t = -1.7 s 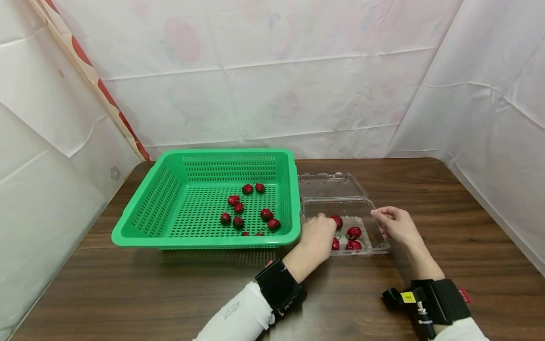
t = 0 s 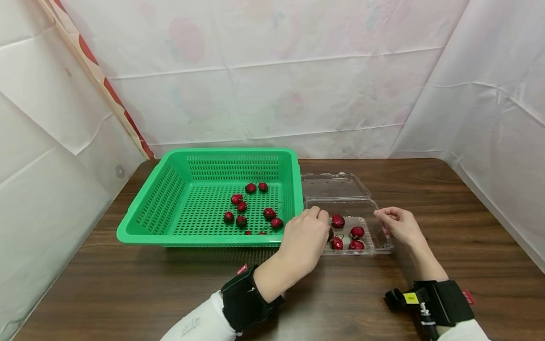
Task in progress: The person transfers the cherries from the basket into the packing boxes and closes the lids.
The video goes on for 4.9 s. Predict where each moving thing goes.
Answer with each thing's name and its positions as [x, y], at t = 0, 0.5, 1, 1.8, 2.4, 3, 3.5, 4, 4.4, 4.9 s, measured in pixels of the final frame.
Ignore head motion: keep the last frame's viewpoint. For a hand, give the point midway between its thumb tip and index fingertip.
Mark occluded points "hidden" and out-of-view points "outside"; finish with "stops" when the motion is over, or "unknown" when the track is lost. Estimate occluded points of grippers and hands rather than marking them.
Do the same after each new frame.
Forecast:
pair of dark red cherries: [235, 219] [235, 219] [235, 219] [235, 219] [243, 220] [242, 220] [241, 221] [237, 212] [236, 206] [248, 200]
left hand: [318, 228] [288, 215] [254, 212] [233, 218] [234, 225] [234, 226] [232, 226] [229, 220] [229, 211] [242, 204]

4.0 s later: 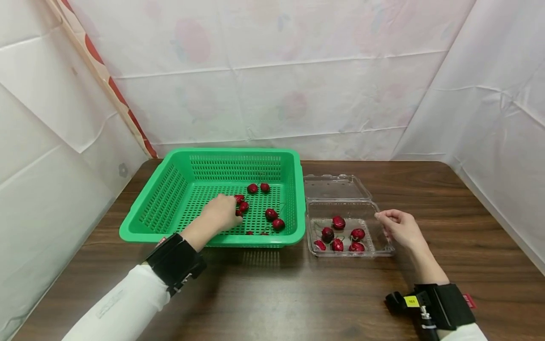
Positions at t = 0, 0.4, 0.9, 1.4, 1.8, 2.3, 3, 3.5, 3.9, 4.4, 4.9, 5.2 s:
pair of dark red cherries: [238, 212] [238, 206] [250, 201] [262, 201] [284, 202] [311, 204] [341, 220] [340, 223] [347, 225] hidden hidden hidden
left hand: [230, 220] [231, 212] [244, 204] [259, 206] [281, 206] [309, 211] [340, 229] [337, 230] [338, 231] [338, 231] [338, 237] [339, 237]

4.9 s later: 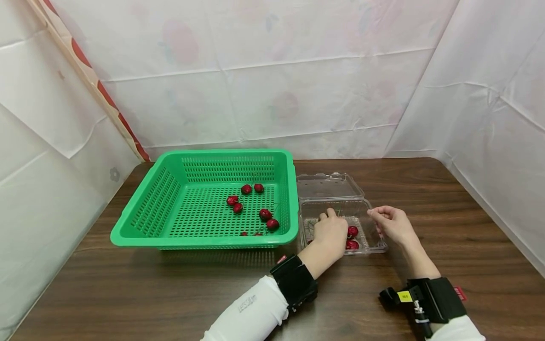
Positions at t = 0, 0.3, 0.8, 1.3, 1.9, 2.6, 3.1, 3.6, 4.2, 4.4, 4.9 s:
left hand: [332, 235] [333, 236] [335, 235] [334, 230] [320, 221] [276, 207] [261, 220] [261, 231] [254, 233] [253, 232] [252, 226]

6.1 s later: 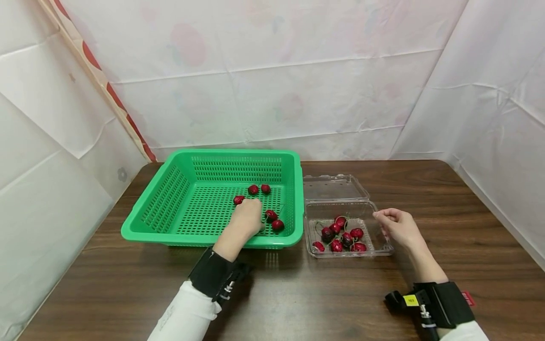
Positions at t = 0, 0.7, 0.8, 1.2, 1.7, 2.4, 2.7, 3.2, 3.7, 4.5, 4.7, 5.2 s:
pair of red cherries: [261, 225] [258, 211] [259, 209] [263, 202] [277, 195] [307, 194] [324, 198] [341, 207] [348, 213] [356, 221] [356, 226] hidden
left hand: [254, 224] [251, 219] [252, 217] [259, 209] [273, 201] [303, 198] [321, 203] [338, 211] [344, 217] [347, 227] stops

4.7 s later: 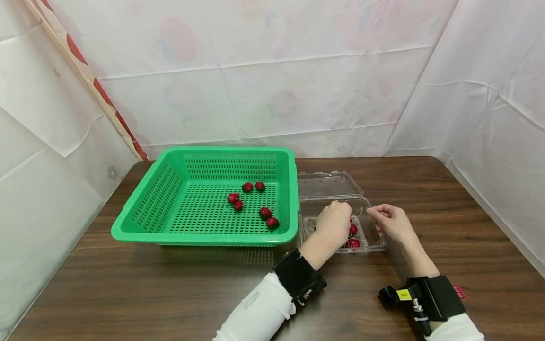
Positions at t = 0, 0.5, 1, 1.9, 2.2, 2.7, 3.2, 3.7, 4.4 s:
left hand: [341, 222] [344, 224] [345, 227] [336, 214] [334, 210] [313, 205] [290, 202] [271, 204] [268, 216]

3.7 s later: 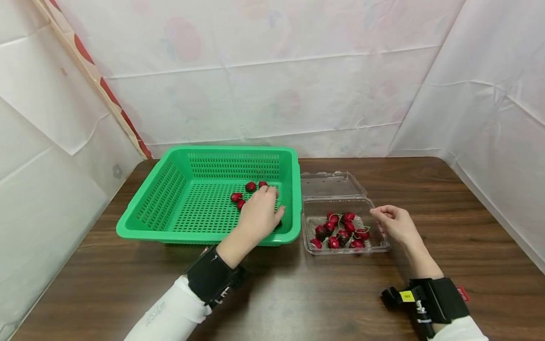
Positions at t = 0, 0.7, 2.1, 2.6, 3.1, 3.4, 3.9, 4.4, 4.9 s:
pair of red cherries: hidden hidden hidden hidden hidden [277, 211] [276, 206] [279, 195] [293, 194]
left hand: [274, 204] [271, 216] [272, 230] [269, 223] [267, 223] [270, 218] [271, 209] [279, 204] [296, 204]

